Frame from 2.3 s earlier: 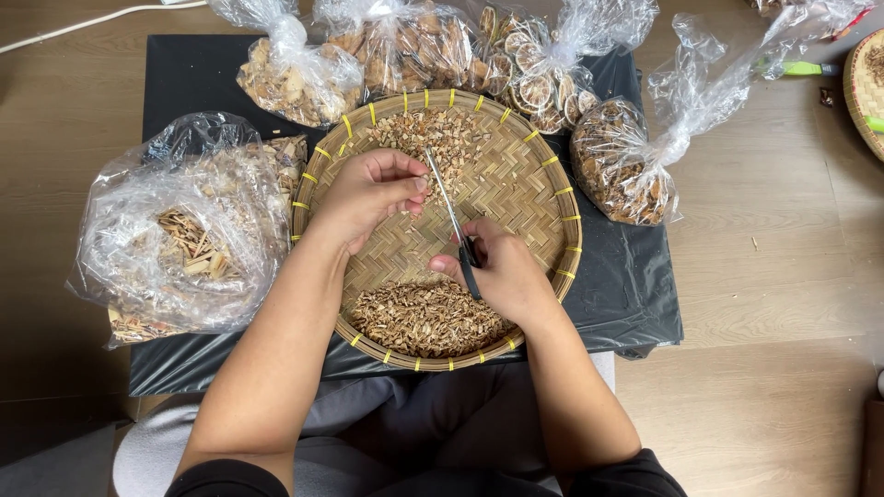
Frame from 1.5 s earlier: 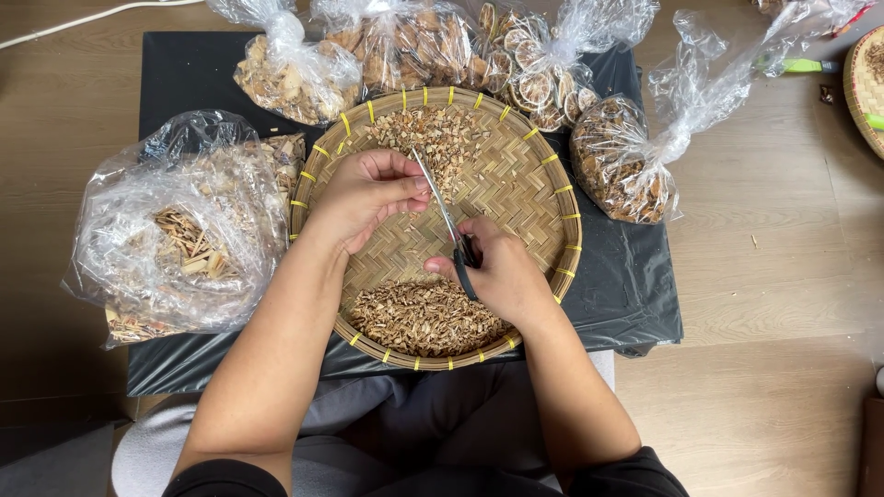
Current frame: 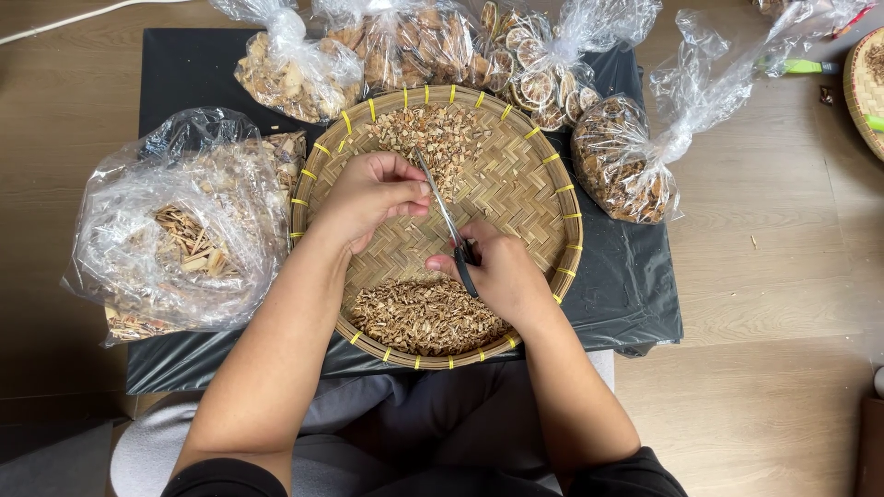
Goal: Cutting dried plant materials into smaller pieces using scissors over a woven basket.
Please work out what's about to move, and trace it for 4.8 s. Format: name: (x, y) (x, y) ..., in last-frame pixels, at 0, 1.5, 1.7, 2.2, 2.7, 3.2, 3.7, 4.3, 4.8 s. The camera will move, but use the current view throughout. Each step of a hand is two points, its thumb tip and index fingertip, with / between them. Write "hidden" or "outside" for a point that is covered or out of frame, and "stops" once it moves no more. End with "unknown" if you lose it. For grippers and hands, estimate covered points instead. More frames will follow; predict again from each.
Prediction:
left hand: (430, 192)/(425, 182) (431, 189)/(429, 187) (429, 191)/(429, 190) (429, 191)/(432, 192) (431, 202)/(434, 201) (426, 205)/(430, 204) (426, 180)/(429, 182) stops

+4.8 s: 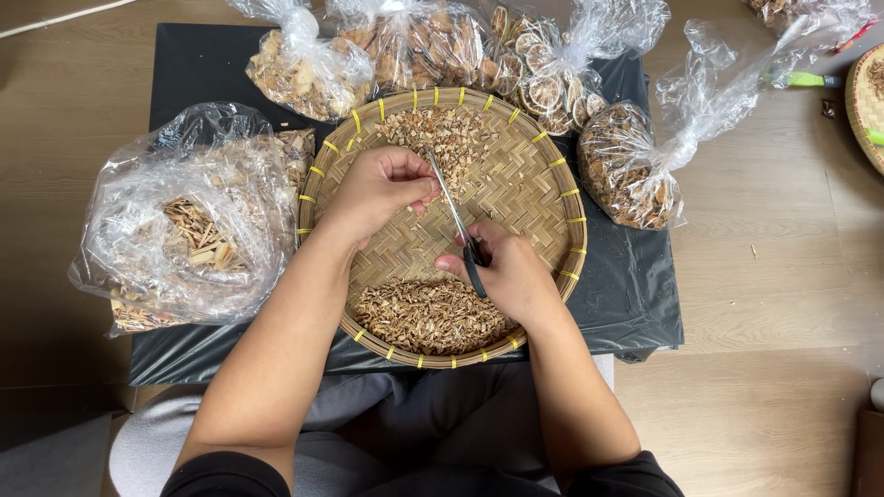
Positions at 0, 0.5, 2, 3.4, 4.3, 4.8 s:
left hand: (436, 189)/(433, 180) (440, 190)/(435, 182) (436, 174)/(429, 170) (435, 174)/(428, 167) (432, 179)/(428, 171) (429, 173)/(422, 164)

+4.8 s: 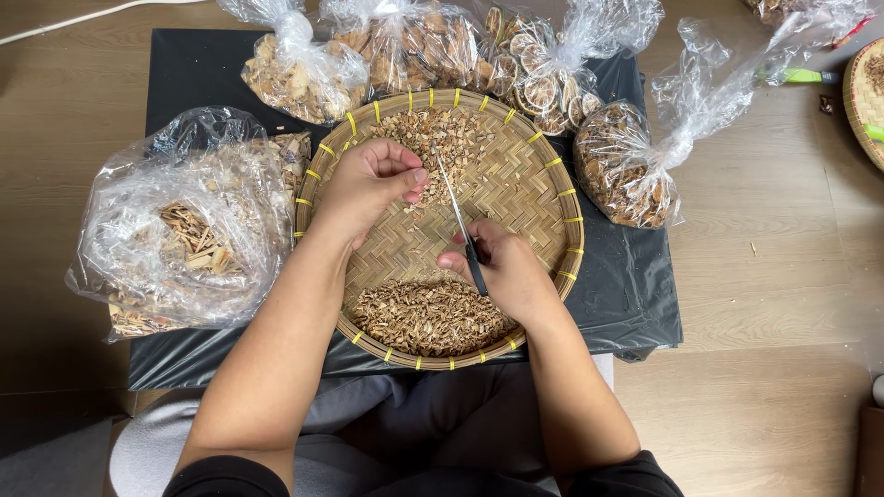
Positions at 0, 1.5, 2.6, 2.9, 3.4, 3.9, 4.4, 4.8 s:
black-handled scissors: (463, 231) (462, 232) (468, 224) (485, 201) (512, 168) (508, 162) stops
left hand: (425, 175)/(418, 165) (429, 174)/(428, 177) (422, 182)/(418, 184) (418, 177)/(409, 177) (415, 168)/(409, 162) (419, 162)/(426, 147) (261, 191)/(249, 167) (203, 220)/(205, 195)
right hand: (440, 258)/(458, 245) (442, 260)/(458, 252) (449, 250)/(470, 232) (476, 243)/(499, 208) (506, 196)/(522, 165) stops

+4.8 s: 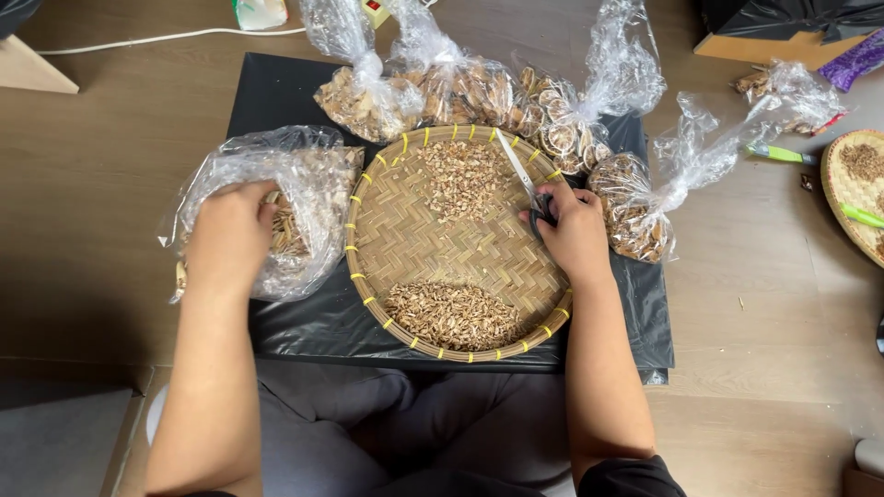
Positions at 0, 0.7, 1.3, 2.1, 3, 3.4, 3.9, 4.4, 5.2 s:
black-handled scissors: (530, 189) (536, 192) (536, 188) (535, 188) (538, 186) (572, 193) (523, 212) (512, 220) (510, 228)
orange-tan dried root slices: hidden hidden hidden (248, 214) (481, 189) (475, 195) (466, 182) (468, 188) (469, 199)
left hand: (269, 207)/(273, 188) (274, 207)/(268, 205) (266, 218)/(260, 213) (257, 222)/(251, 212) (476, 192)/(477, 179) (472, 199)/(473, 187) (462, 184)/(460, 176) (466, 192)/(463, 183) (464, 199)/(464, 192)
right hand: (523, 221)/(541, 195) (525, 217)/(548, 194) (527, 216)/(549, 194) (528, 216)/(549, 192) (530, 215)/(551, 192) (548, 198)/(582, 178) (502, 244)/(531, 215) (499, 250)/(520, 226) (497, 254)/(517, 233)

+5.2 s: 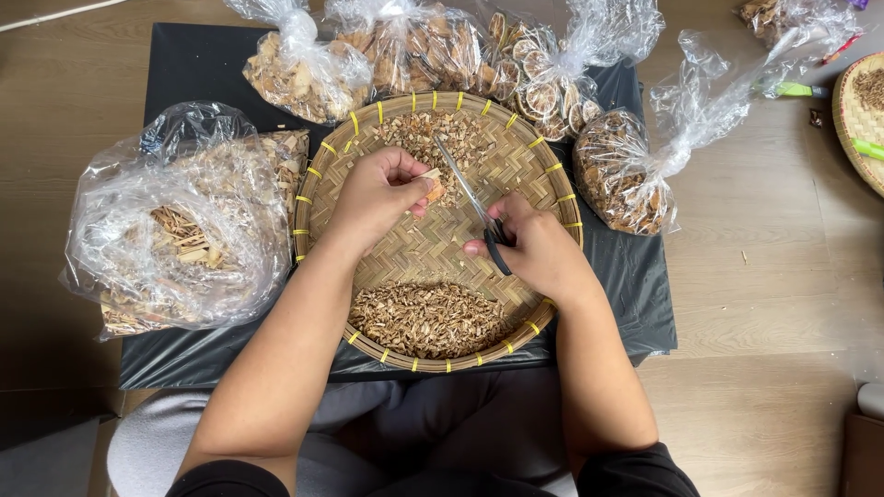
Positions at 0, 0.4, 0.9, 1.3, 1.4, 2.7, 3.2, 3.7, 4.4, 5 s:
black-handled scissors: (483, 215) (484, 222) (483, 222) (482, 228) (482, 228) (458, 142) (480, 138) (461, 152) (456, 158) (468, 150)
left hand: (427, 187)/(426, 178) (428, 186)/(426, 177) (428, 195)/(429, 185) (434, 187)/(433, 180) (435, 189)/(433, 182) (436, 186)/(432, 174) (428, 185)/(423, 167) (435, 191)/(437, 176) (438, 194)/(434, 179) (426, 164)/(421, 149)
right hand: (470, 247)/(493, 220) (465, 254)/(493, 223) (467, 251)/(491, 227) (467, 258)/(487, 236) (469, 259)/(485, 235) (448, 190)/(464, 143) (469, 182)/(483, 142) (457, 197)/(466, 157) (447, 208)/(456, 161) (455, 195)/(463, 151)

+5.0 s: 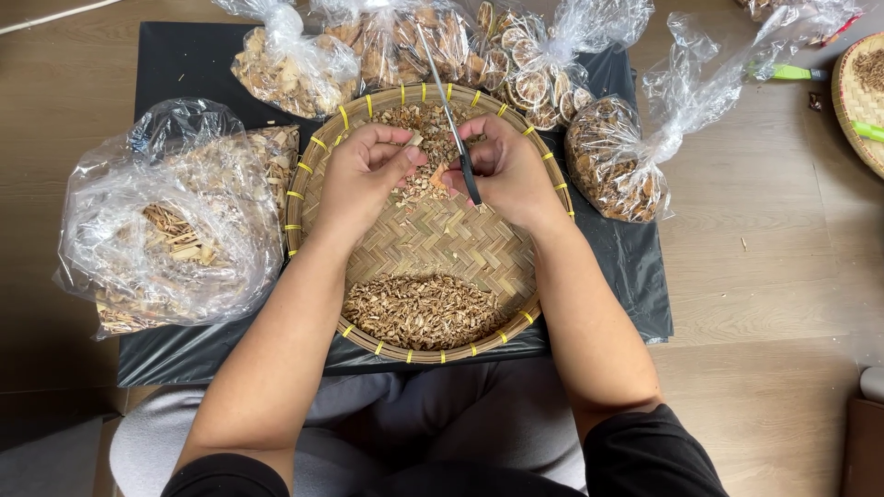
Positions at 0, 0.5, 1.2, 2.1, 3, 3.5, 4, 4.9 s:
black-handled scissors: (457, 138) (458, 141) (439, 143) (422, 157) (441, 184) (455, 130) (444, 154) (463, 130)
orange-tan dried root slices: (425, 160) (434, 173) (389, 132) (324, 103) (413, 150) (429, 161) (418, 148) (424, 155)
left hand: (415, 153)/(410, 139) (419, 164)/(426, 159) (385, 132)/(385, 122) (316, 101)/(308, 99) (412, 152)/(407, 144) (425, 163)/(421, 151) (411, 155)/(403, 146) (417, 164)/(414, 155)
right hand: (445, 184)/(452, 140) (446, 186)/(452, 141) (449, 183)/(448, 139) (439, 188)/(429, 132) (442, 231)/(425, 152) (436, 181)/(450, 123) (439, 201)/(438, 144) (439, 173)/(454, 114)

